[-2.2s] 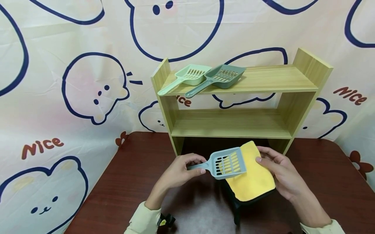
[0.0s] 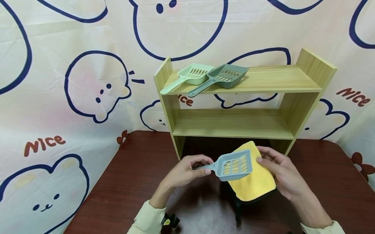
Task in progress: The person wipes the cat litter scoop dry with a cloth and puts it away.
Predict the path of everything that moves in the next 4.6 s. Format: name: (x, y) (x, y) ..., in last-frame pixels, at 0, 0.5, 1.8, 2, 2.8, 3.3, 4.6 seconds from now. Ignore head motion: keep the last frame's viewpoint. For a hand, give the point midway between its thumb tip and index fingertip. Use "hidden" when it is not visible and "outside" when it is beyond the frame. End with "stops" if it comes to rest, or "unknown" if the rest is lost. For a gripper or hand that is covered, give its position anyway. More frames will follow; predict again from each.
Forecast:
light blue cat litter scoop: (230, 166) (228, 168) (228, 167) (226, 167) (233, 166) (224, 165) (215, 153)
yellow cloth with black trim: (251, 175) (256, 174) (249, 176) (252, 176) (240, 183) (251, 180) (258, 178)
left hand: (209, 169) (207, 170) (207, 169) (206, 168) (212, 169) (204, 169) (194, 161)
right hand: (251, 154) (257, 154) (250, 155) (253, 155) (242, 160) (251, 159) (260, 158)

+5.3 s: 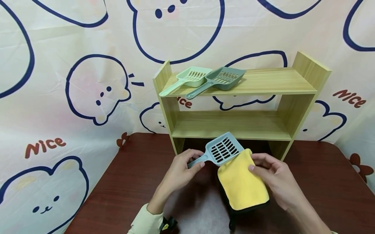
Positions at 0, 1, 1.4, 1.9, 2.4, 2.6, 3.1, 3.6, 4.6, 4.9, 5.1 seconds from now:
yellow cloth with black trim: (243, 183) (238, 186) (243, 185) (236, 189) (235, 189) (238, 186) (240, 185) (235, 189) (253, 200) (262, 205) (268, 206)
right hand: (244, 163) (240, 166) (244, 166) (237, 170) (237, 169) (241, 166) (244, 165) (238, 170) (261, 179) (269, 185) (275, 188)

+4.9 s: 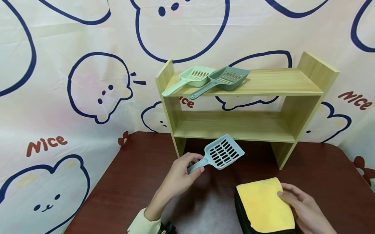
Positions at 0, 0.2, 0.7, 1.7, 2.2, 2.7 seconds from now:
light blue cat litter scoop: (220, 154) (221, 155) (220, 154) (225, 146) (249, 123) (271, 97)
yellow cloth with black trim: (264, 207) (270, 208) (273, 209) stops
left hand: (200, 165) (201, 166) (200, 166) (205, 159) (224, 136) (244, 109)
right hand: (271, 187) (277, 190) (281, 194) (297, 184) (295, 180) (297, 178)

